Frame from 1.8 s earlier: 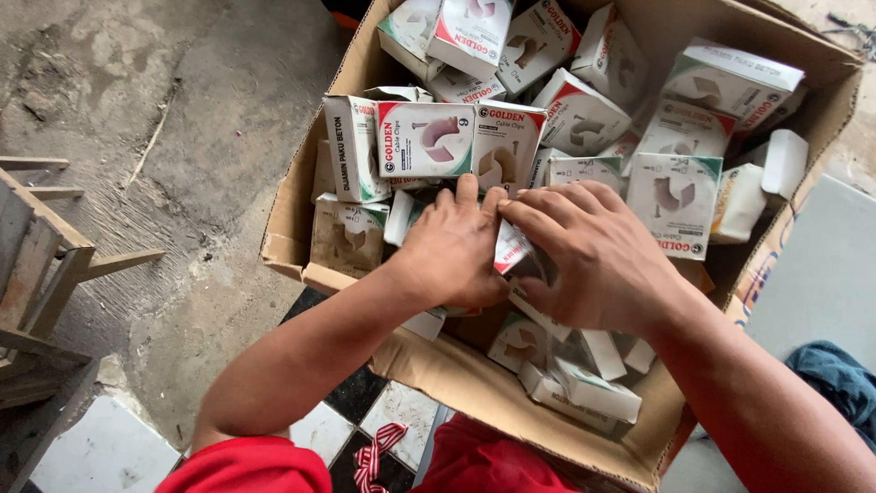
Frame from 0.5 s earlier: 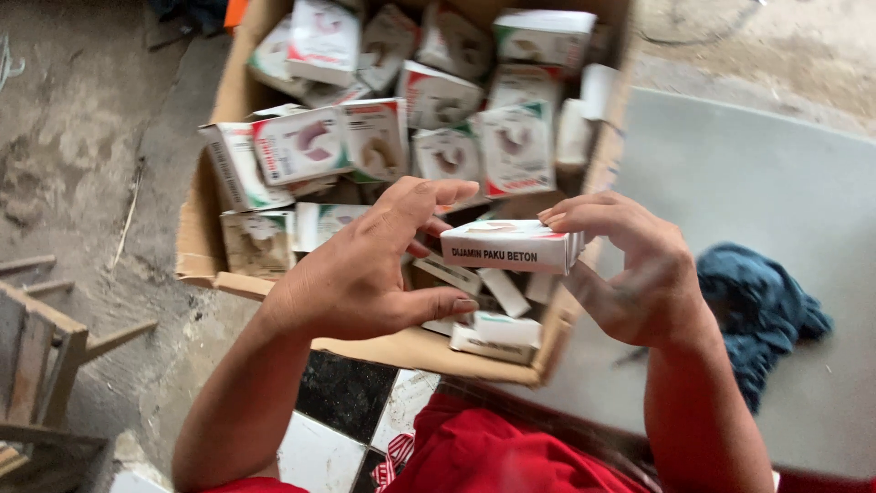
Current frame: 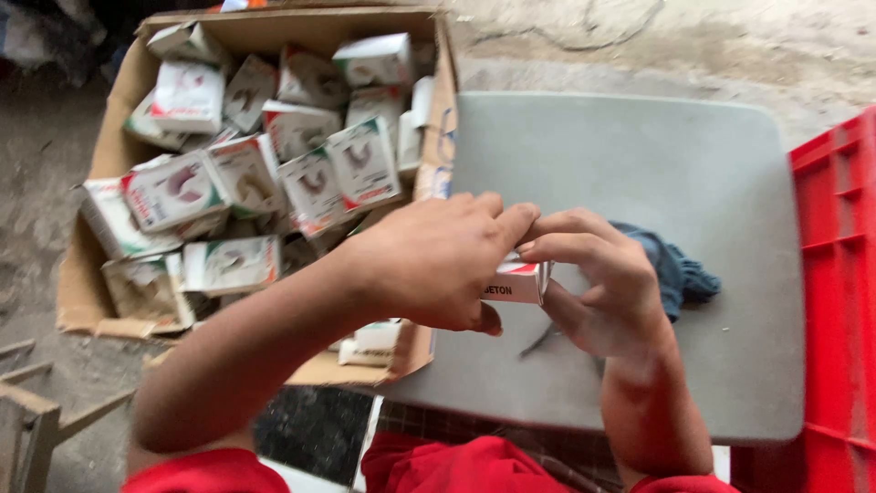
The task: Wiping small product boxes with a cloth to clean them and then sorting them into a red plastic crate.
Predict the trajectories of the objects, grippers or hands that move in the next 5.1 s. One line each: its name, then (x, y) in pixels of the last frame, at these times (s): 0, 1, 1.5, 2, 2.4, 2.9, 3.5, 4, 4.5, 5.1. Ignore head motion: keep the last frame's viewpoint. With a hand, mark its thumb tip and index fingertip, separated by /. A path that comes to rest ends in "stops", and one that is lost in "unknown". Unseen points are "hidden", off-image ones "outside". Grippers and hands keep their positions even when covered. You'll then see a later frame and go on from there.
small white cable clip box: (504, 277) (517, 268) (513, 270) (549, 245) (564, 248) (549, 267) (521, 254) (550, 215) (615, 172) (864, 246)
left hand: (497, 336)/(518, 239) (529, 304)/(532, 199) (524, 299)/(519, 210) (525, 252)/(543, 209) (551, 258)/(574, 208) (532, 264)/(548, 217) (527, 293)/(514, 213) (527, 247)/(555, 170) (561, 216)/(610, 137) (827, 309)/(839, 209)
right hand: (535, 275)/(524, 255) (549, 247)/(533, 253) (556, 247)/(539, 259) (597, 231)/(576, 231) (579, 265)/(585, 239) (571, 293)/(561, 262) (559, 287)/(537, 263) (573, 256)/(562, 227) (628, 216)/(631, 186) outside

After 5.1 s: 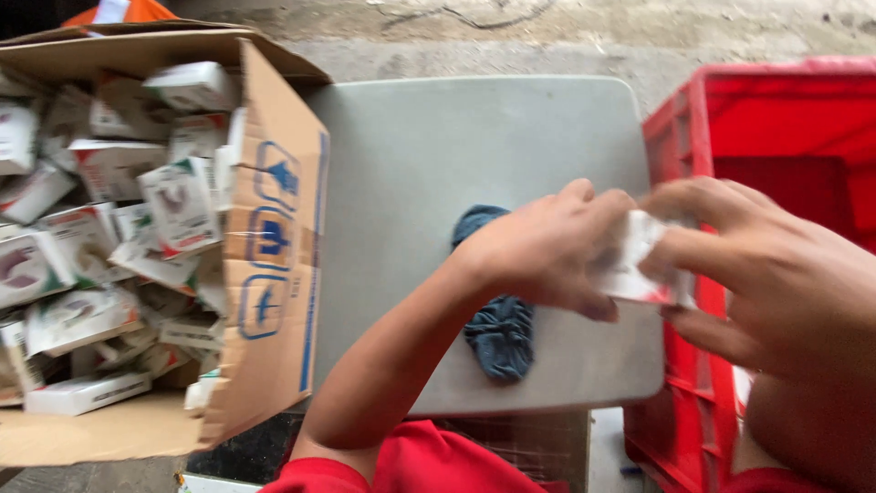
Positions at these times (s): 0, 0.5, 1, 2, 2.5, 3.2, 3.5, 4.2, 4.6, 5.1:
small white cable clip box: (637, 260) (720, 321) (728, 351) (501, 231) (489, 208) (481, 216) (459, 212) (447, 222) (429, 222) (423, 220)
left hand: (610, 322)/(626, 222) (681, 373)/(752, 225) (663, 399)/(741, 254) (495, 267)/(466, 189) (483, 243)/(463, 172) (480, 246)/(468, 185) (468, 240)/(452, 185) (454, 225)/(441, 199) (424, 217)/(411, 200) (492, 465)/(526, 468)
right hand: (668, 312)/(649, 275) (777, 384)/(752, 338) unknown

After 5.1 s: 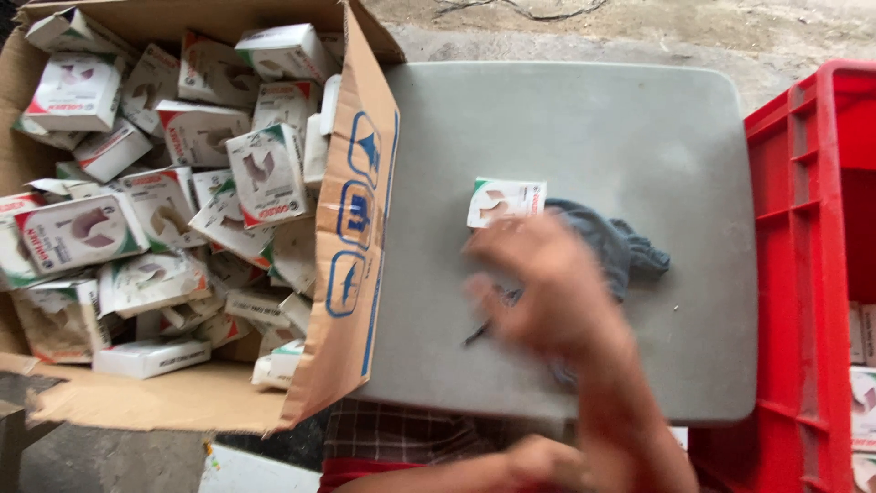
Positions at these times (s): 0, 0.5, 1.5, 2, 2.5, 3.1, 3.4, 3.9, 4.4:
blue cloth: (602, 260) (602, 260) (602, 260) (602, 260) (602, 260) (602, 260) (602, 260) (602, 260) (575, 292)
right hand: (467, 302)/(473, 253) outside outside unknown

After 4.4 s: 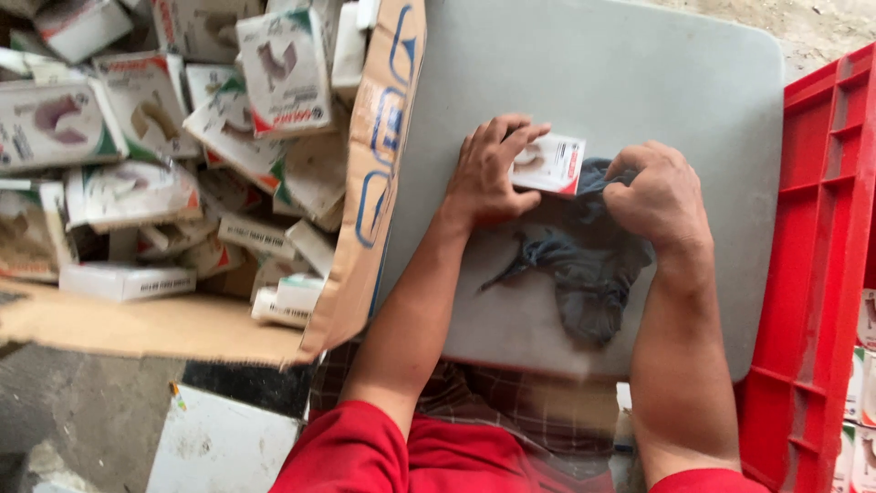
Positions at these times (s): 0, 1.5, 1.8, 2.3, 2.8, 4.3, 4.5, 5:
blue cloth: (602, 246) (593, 207) (601, 204) (590, 194) (602, 205) stops
left hand: (535, 199)/(547, 128) (545, 202)/(555, 126) (553, 206)/(562, 129) (551, 201)/(559, 133) (555, 203)/(564, 132) (558, 199)/(563, 132) (563, 203)/(563, 131) (562, 206)/(566, 130)
right hand: (611, 189)/(605, 180) (557, 205)/(556, 181) (571, 170)/(575, 145) (549, 212)/(540, 187) (576, 188)/(573, 166) (550, 183)/(551, 154) (557, 195)/(554, 165) (568, 186)/(563, 157)

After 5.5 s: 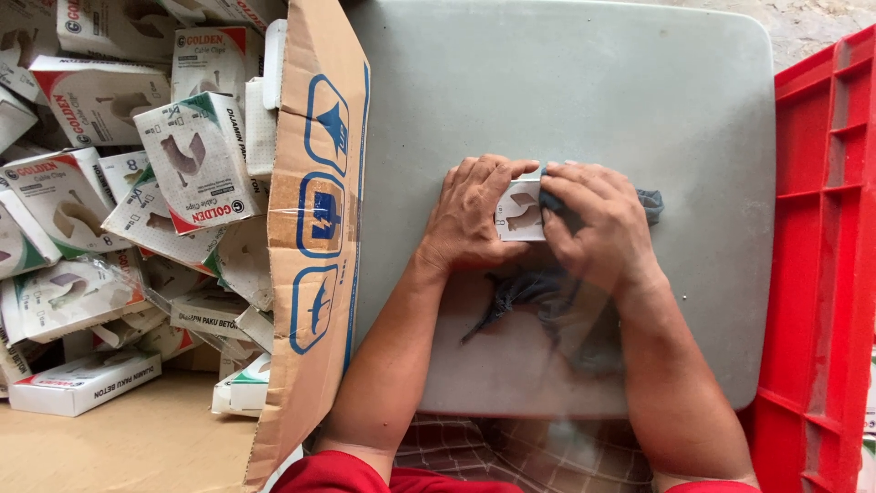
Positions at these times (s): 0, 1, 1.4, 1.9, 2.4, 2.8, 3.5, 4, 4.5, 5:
small white cable clip box: (527, 208) (522, 210) (535, 209) (537, 211) (521, 217) (508, 221) (529, 209) (526, 202) (533, 202) (532, 197)
blue cloth: (578, 238) (576, 237) (586, 270) (585, 267) (592, 230) (596, 225) (586, 256) (573, 243) (582, 261) (570, 223)
left hand: (536, 249)/(533, 168) (533, 248)/(533, 169) (537, 243)/(530, 162) (529, 250)/(535, 160) (521, 239)/(534, 161) (524, 240)/(537, 168) (535, 246)/(538, 159) (533, 231)/(530, 159) (539, 203)/(528, 184) (525, 216)/(534, 194)
right hand: (543, 211)/(539, 180) (535, 221)/(528, 189) (573, 214)/(561, 189) (557, 214)/(546, 189) (512, 230)/(498, 209) (515, 225)/(506, 205) (540, 227)/(531, 194) (531, 224)/(533, 189) (563, 214)/(571, 183) (519, 234)/(512, 202)

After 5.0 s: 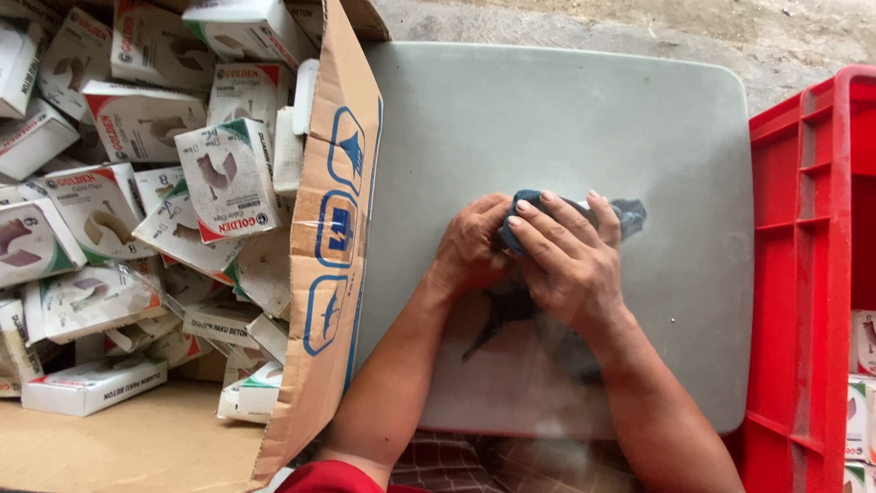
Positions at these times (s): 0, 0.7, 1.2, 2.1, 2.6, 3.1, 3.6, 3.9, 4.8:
small white cable clip box: (526, 221) (524, 215) (523, 228) (531, 227) (528, 228) (546, 216) (516, 206) (525, 223) (557, 213)
blue cloth: (561, 244) (556, 253) (563, 271) (569, 279) (569, 281) (571, 258) (580, 292) (573, 316) (573, 316)
left hand: (521, 238)/(529, 218) (520, 234)/(511, 170) (507, 262)/(508, 188) (512, 267)/(516, 196) (522, 266)/(514, 197) (514, 263)/(514, 184) (502, 251)/(489, 179) (511, 257)/(507, 184) (537, 255)/(509, 186)
right hand: (514, 253)/(509, 223) (528, 241)/(532, 210) (534, 232)/(542, 199) (531, 280)/(515, 249) (550, 237)/(547, 205) (501, 262)/(494, 232) (574, 250)/(566, 219) (539, 269)/(542, 200) (552, 249)/(560, 224)

